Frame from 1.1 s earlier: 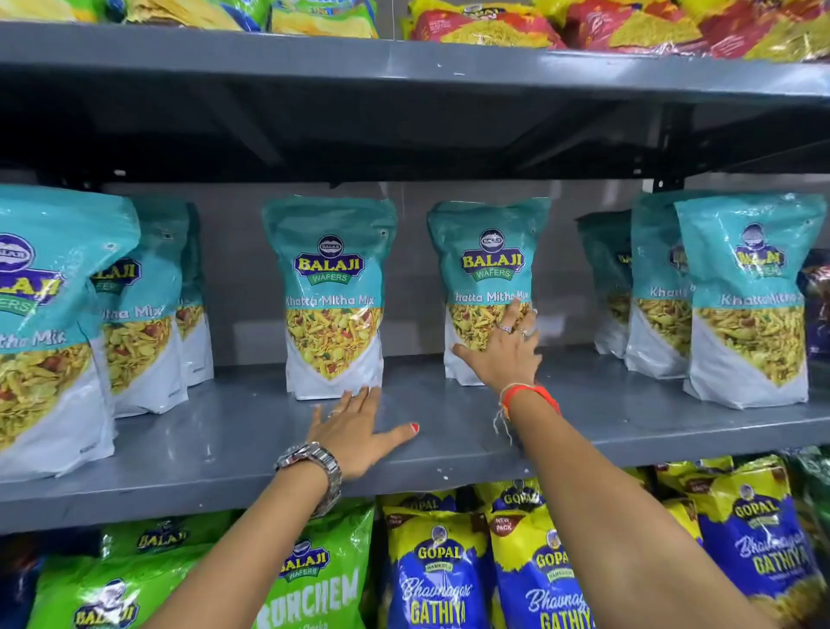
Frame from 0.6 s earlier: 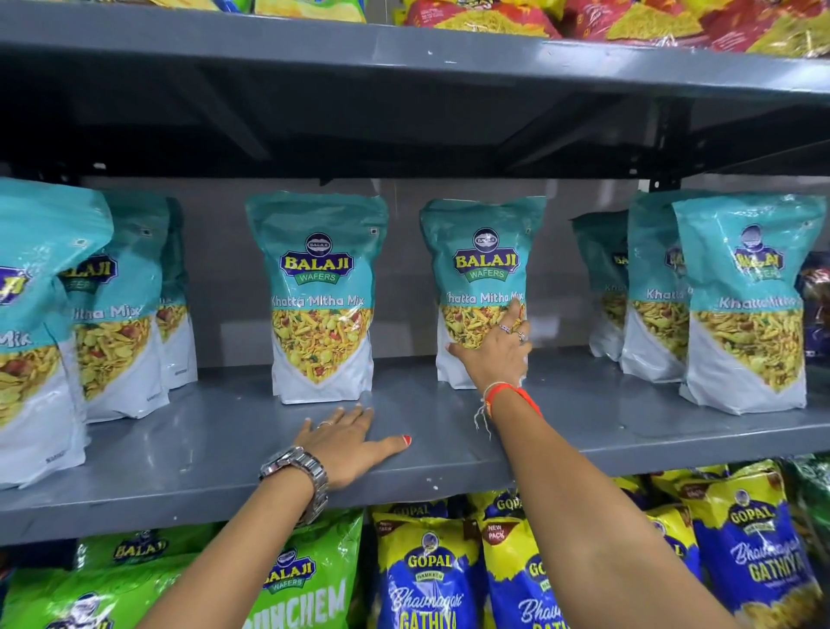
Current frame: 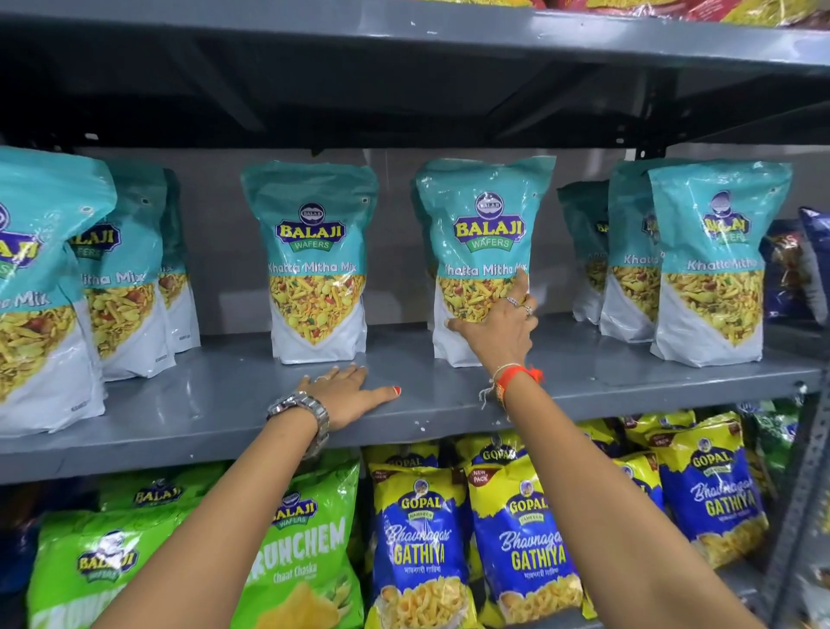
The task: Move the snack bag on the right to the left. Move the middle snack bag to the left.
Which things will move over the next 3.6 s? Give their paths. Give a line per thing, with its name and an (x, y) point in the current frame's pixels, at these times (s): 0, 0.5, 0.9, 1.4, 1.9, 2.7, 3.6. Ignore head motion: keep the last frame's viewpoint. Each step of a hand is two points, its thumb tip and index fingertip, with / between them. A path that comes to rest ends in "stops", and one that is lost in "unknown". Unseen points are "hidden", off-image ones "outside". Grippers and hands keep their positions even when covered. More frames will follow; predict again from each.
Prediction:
teal Balaji Khatta Mitha Mix snack bag: (485, 258) (502, 264) stops
teal Balaji Khatta Mitha Mix snack bag: (314, 263) (314, 263) (314, 263) (314, 263) (310, 262) (301, 267) (282, 277)
left hand: (397, 390)/(364, 364) (398, 391)/(362, 368) (396, 392)/(361, 369) (267, 403)/(237, 383) (225, 407)/(204, 382) stops
right hand: (448, 321)/(521, 271) (465, 336)/(547, 277) (464, 336)/(554, 278) (334, 323)/(388, 264) (269, 325)/(355, 282) (261, 339)/(357, 286) (220, 365)/(356, 296)

